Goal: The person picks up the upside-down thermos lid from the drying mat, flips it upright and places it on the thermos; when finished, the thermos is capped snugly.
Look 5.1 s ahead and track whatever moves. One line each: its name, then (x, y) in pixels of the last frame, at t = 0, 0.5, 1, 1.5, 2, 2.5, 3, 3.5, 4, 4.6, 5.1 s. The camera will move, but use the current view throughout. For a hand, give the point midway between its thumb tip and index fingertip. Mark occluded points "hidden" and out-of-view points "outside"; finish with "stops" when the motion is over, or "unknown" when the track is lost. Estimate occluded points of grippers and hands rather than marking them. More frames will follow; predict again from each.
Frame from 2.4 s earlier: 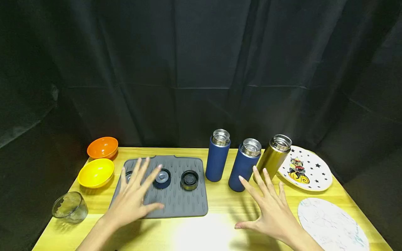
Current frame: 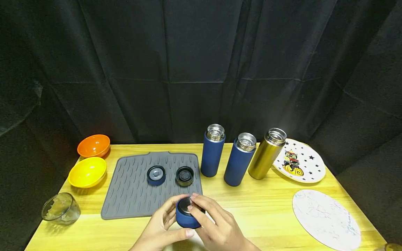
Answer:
blue lid with silver top: (189, 213) (185, 219) (178, 199) (180, 193) (191, 188) (212, 193) (231, 192) (233, 191) (233, 195) stops
blue thermos: (212, 152) (212, 152) (212, 152) (212, 152) (221, 187) (224, 213) (222, 215) stops
left hand: (198, 205) (202, 211) (196, 195) (199, 188) (208, 183) (229, 189) (245, 188) (246, 188) (245, 191) (245, 191) (249, 194)
right hand: (198, 209) (194, 224) (213, 162) (219, 140) (225, 172) (227, 195) (229, 198) stops

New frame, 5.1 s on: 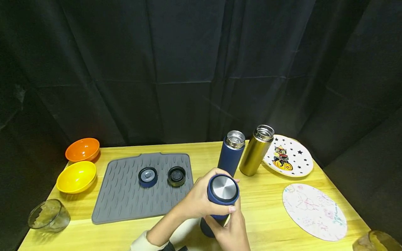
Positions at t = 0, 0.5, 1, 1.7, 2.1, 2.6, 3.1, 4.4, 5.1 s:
blue lid with silver top: (223, 191) (222, 192) (222, 191) (221, 192) (222, 191) (221, 191) (222, 190) (221, 189) (216, 195)
left hand: (239, 190) (237, 190) (235, 187) (232, 184) (230, 182) (231, 181) (232, 181) (233, 181) (231, 200)
right hand: (222, 194) (222, 194) (221, 195) (221, 195) (221, 194) (221, 193) (221, 193) (220, 192) (213, 202)

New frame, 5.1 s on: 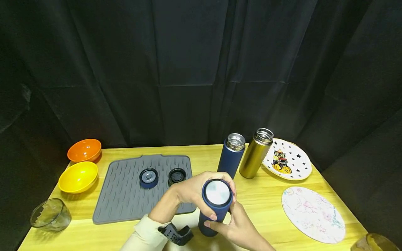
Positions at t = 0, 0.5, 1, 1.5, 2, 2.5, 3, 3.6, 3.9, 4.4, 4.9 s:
blue lid with silver top: (217, 195) (207, 140) (207, 133) stops
blue lid with black top: (149, 178) (149, 178) (149, 178) (148, 178) (152, 186) (175, 210) (178, 214) (185, 210) (184, 217) (181, 211) (179, 193)
blue thermos: (212, 216) (203, 162) (204, 155) stops
left hand: (232, 200) (188, 175) (167, 175) (159, 173) (164, 182) (187, 206) (190, 210) (191, 203) (197, 208) (194, 207) (192, 189)
right hand: (213, 203) (211, 149) (211, 143) (209, 165) (195, 184) (187, 198) (189, 205) (197, 207) (198, 220) (212, 197) (233, 152)

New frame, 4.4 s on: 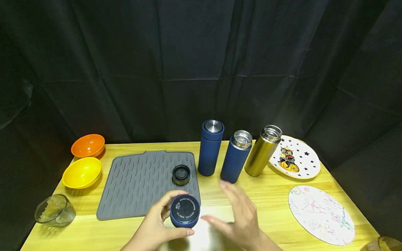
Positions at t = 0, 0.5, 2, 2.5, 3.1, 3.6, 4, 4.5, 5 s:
blue lid with black top: (185, 211) (184, 193) (227, 183) stops
blue thermos: (236, 158) (235, 161) (219, 206) stops
left hand: (198, 206) (197, 187) (238, 178) (238, 182) (236, 176) (235, 177) (237, 179) (238, 180) (235, 179)
right hand: (218, 196) (239, 150) (226, 189) stops

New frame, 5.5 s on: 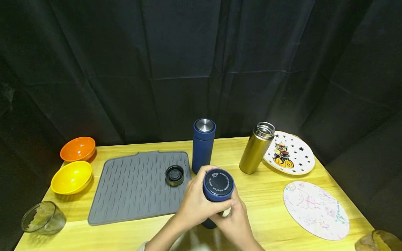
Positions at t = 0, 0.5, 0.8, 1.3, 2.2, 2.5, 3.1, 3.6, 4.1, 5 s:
blue lid with black top: (219, 185) (215, 188) (230, 160) (232, 132) stops
gold thermos lid: (175, 176) (175, 176) (175, 176) (175, 176) (188, 197) (192, 207) (194, 213) (196, 218) (187, 189) (187, 182)
blue thermos: (213, 208) (209, 212) (223, 181) (226, 154) stops
gold thermos: (256, 149) (256, 149) (256, 149) (256, 149) (256, 149) (256, 149) (256, 149) (256, 149) (256, 149) (240, 176)
left hand: (233, 184) (229, 190) (210, 169) (180, 169) (199, 192) (202, 202) (203, 207) (214, 212) (205, 186) (204, 178)
right hand: (219, 189) (213, 195) (227, 165) (232, 139) (202, 189) (199, 200) (207, 208) (209, 219) (257, 153) (248, 166)

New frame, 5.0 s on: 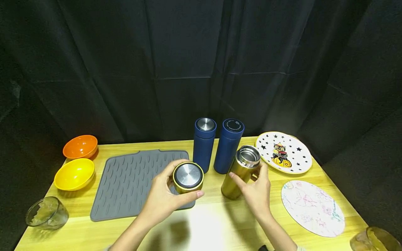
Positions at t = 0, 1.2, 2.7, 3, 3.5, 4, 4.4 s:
gold thermos lid: (188, 178) (222, 176) stops
gold thermos: (240, 173) (216, 199) stops
left hand: (205, 175) (236, 173) stops
right hand: (247, 164) (225, 187) stops

